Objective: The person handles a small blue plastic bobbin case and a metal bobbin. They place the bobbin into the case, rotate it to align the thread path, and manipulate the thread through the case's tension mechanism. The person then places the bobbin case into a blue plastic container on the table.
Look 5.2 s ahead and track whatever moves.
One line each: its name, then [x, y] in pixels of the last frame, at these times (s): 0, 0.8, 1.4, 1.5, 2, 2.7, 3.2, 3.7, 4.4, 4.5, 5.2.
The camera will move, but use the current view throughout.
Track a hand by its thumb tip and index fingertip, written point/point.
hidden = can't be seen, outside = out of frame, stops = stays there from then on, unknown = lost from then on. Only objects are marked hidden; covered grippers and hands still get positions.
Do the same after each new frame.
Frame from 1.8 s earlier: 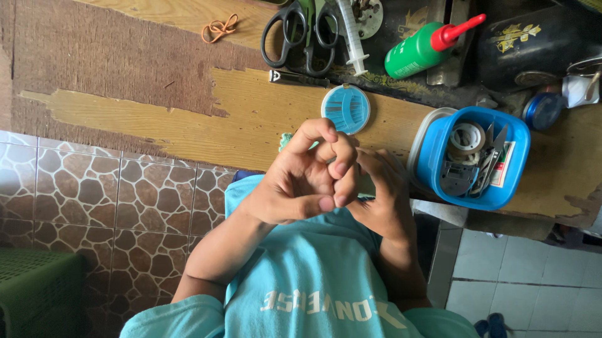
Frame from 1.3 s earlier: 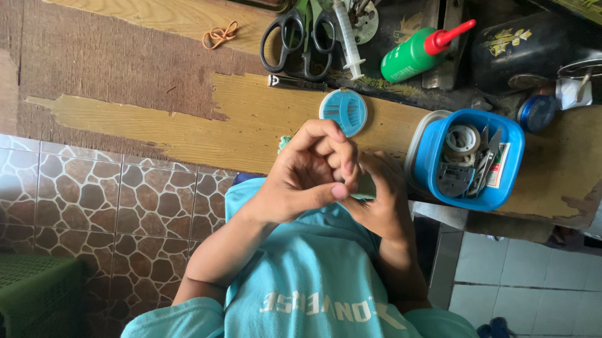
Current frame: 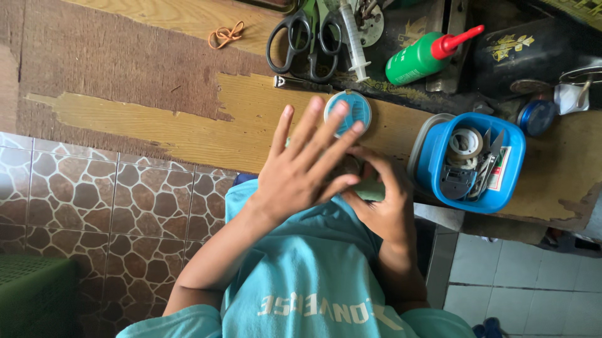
round metal bobbin disc: [351, 167] [356, 158] [356, 160] [354, 159] [353, 160] [347, 167] [336, 166] [332, 162] [336, 153] [335, 153] [331, 160]
left hand: [358, 176]/[357, 124] [351, 179]/[351, 137] [354, 181]/[350, 136] [353, 181]/[345, 135] [355, 186]/[347, 138] [345, 192]/[345, 147] [336, 193]/[336, 147] [337, 193]/[330, 145] [342, 181]/[333, 133] [342, 181]/[333, 135] [340, 184]/[329, 142]
right hand: [340, 186]/[357, 150] [343, 176]/[377, 151] [351, 177]/[378, 150] [356, 182]/[380, 150] [362, 186]/[377, 154] [359, 188]/[367, 153] [358, 180]/[360, 156] [351, 183]/[347, 160] [341, 180]/[352, 144] [343, 179]/[352, 145] [347, 177]/[356, 152]

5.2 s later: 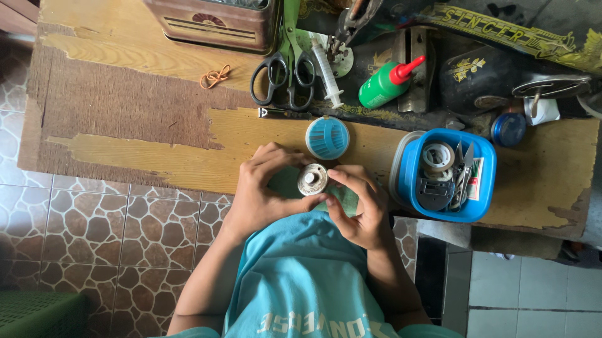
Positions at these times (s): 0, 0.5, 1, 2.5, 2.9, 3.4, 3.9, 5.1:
round metal bobbin disc: [312, 179] [319, 188] [314, 182] [328, 183] [324, 185] [321, 177] [325, 182] [324, 184]
left hand: [321, 200]/[308, 163] [324, 210]/[314, 174] [320, 198]/[310, 174] [314, 183]/[313, 166] [322, 211]/[319, 170] [316, 191]/[316, 170] [314, 185]/[312, 168] [325, 206]/[323, 169]
right hand: [329, 194]/[333, 171] [316, 204]/[333, 175] [306, 197]/[331, 168] [316, 190]/[344, 167] [321, 191]/[338, 170] [316, 187]/[333, 167] [316, 192]/[364, 170] [315, 194]/[354, 181]

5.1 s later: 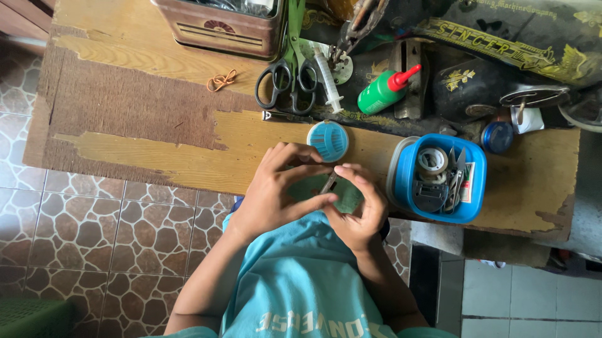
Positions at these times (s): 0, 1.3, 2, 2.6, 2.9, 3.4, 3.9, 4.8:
round metal bobbin disc: [330, 183] [331, 181] [338, 173] [340, 180] [330, 178] [324, 182] [324, 181] [331, 186]
left hand: [331, 204]/[329, 169] [334, 200]/[320, 169] [327, 184]/[327, 163] [324, 185]/[326, 166] [325, 188]/[319, 170] [316, 184]/[309, 174] [316, 181]/[306, 171] [344, 206]/[331, 167]
right hand: [320, 194]/[359, 180] [326, 192]/[365, 179] [324, 184]/[377, 171] [324, 191]/[374, 166] [320, 189]/[349, 167] [316, 193]/[343, 163] [316, 190]/[338, 168] [338, 190]/[348, 175]

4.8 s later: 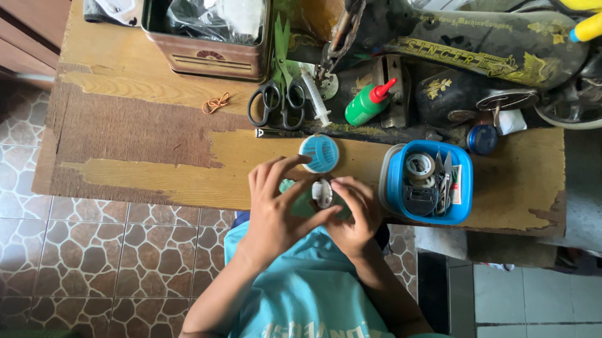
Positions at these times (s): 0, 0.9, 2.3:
round metal bobbin disc: [322, 193] [330, 181] [327, 180]
left hand: [335, 211]/[319, 175] [343, 196]/[326, 162] [332, 197]/[327, 159]
right hand: [330, 198]/[337, 182] [332, 193]/[341, 164] [333, 192]/[332, 170]

